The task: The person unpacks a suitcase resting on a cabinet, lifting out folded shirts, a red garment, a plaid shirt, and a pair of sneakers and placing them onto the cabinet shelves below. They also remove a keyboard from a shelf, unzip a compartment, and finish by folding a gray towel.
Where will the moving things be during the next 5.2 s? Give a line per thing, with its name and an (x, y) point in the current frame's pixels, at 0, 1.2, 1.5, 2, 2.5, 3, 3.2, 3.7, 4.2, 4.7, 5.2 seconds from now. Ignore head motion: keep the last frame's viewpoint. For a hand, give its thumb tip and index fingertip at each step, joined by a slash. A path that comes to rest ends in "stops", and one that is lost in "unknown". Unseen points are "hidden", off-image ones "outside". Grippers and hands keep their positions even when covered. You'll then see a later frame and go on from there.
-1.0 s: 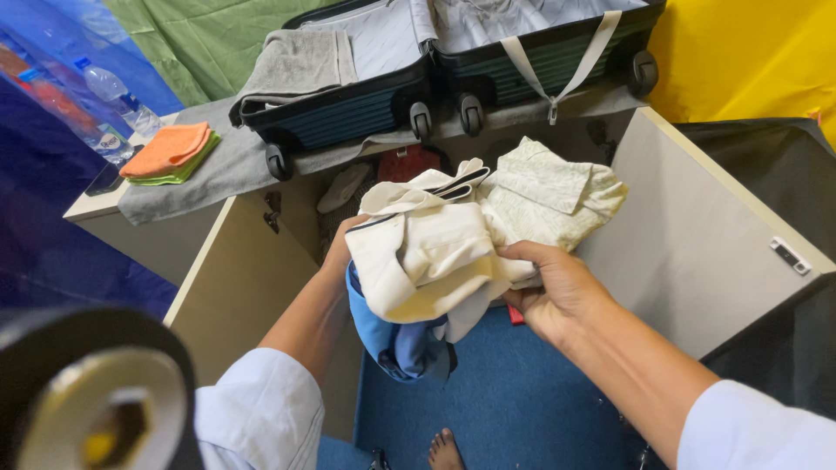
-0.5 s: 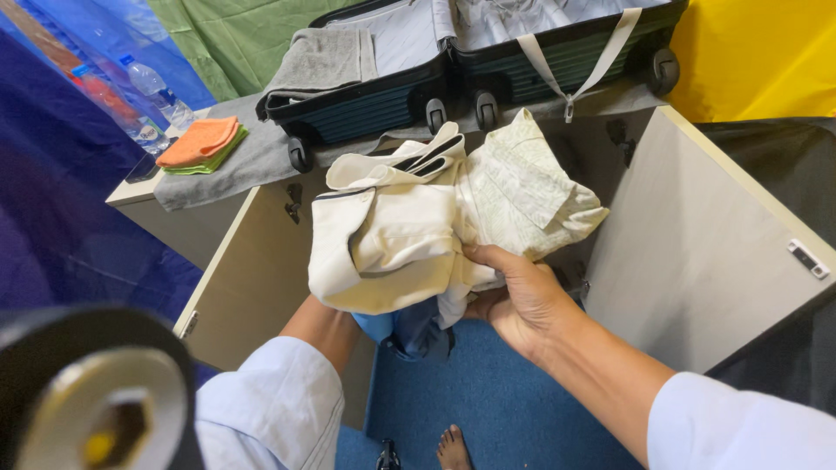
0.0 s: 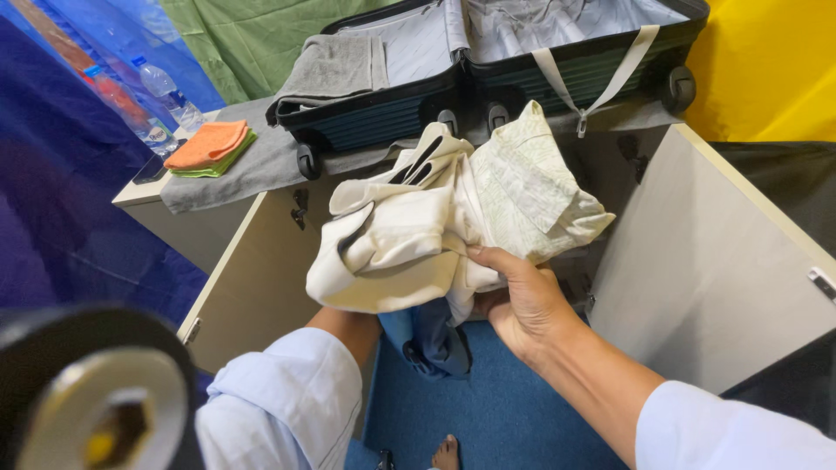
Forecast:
bundle of cream and blue shirts: (444, 238) (449, 213) (443, 205) (468, 194) (483, 183) (480, 171) stops
left hand: (409, 202)/(421, 207) (463, 179)/(450, 188) (441, 169)/(465, 182) (436, 202)/(470, 223) (451, 193)/(466, 196) (463, 175)/(466, 176) (467, 177)/(472, 177) (498, 174)/(507, 179) (529, 117)/(543, 120) (532, 38)/(547, 37) (413, 32)/(415, 32)
right hand: (476, 249)/(467, 235) (483, 248)/(480, 243) (478, 241)/(482, 238) (494, 233)/(499, 234) (497, 191)/(492, 193) (485, 175)/(495, 166) (492, 175)/(488, 170) (516, 162)/(513, 160) (561, 108)/(558, 109) (562, 62)/(570, 62) (425, 41)/(431, 41)

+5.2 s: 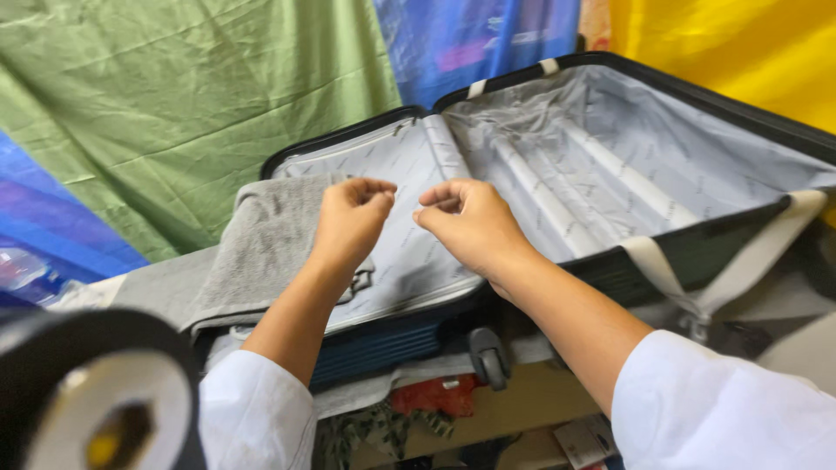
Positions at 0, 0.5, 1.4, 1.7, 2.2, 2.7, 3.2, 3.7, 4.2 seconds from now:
folded gray towel: (272, 248) (277, 237) (344, 227) (381, 216) (410, 186) (498, 296) outside outside outside
left hand: (397, 193)/(395, 185) (349, 283)/(323, 269) (306, 166)/(322, 189) (293, 214)/(310, 257) (254, 190)/(353, 195) (249, 284)/(321, 256) (313, 459)/(376, 398) outside/(310, 445) outside
right hand: (419, 214)/(425, 205) (345, 261)/(368, 259) (385, 169)/(342, 177) (404, 183)/(368, 186) (443, 108)/(383, 101) (650, 159)/(532, 148) (704, 339)/(556, 312) (766, 413)/(587, 348) outside

